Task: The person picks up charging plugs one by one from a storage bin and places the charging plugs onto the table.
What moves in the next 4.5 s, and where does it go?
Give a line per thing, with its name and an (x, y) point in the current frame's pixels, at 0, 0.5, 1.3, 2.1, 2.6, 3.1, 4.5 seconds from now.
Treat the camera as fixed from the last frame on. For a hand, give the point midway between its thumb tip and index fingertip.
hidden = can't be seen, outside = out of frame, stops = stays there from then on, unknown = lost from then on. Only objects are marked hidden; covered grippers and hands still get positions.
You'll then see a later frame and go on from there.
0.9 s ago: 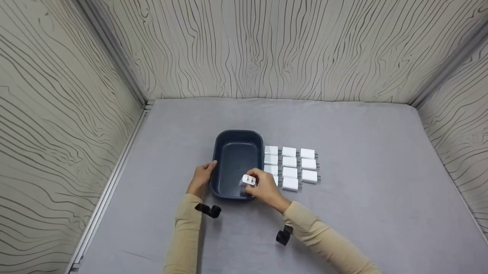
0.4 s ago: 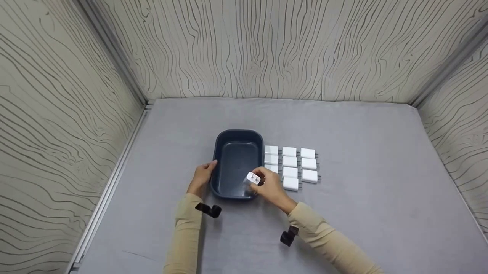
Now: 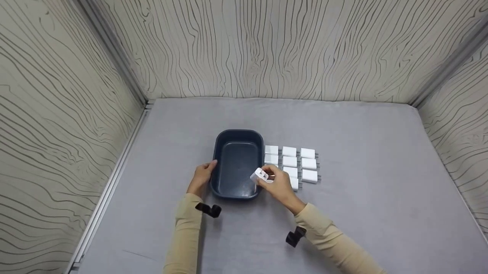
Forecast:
white charging plug: (259, 176) (275, 175) (304, 185) (314, 186) stops
right hand: (265, 182) (280, 180) (312, 190) (324, 192) (324, 194) (323, 197) (327, 194)

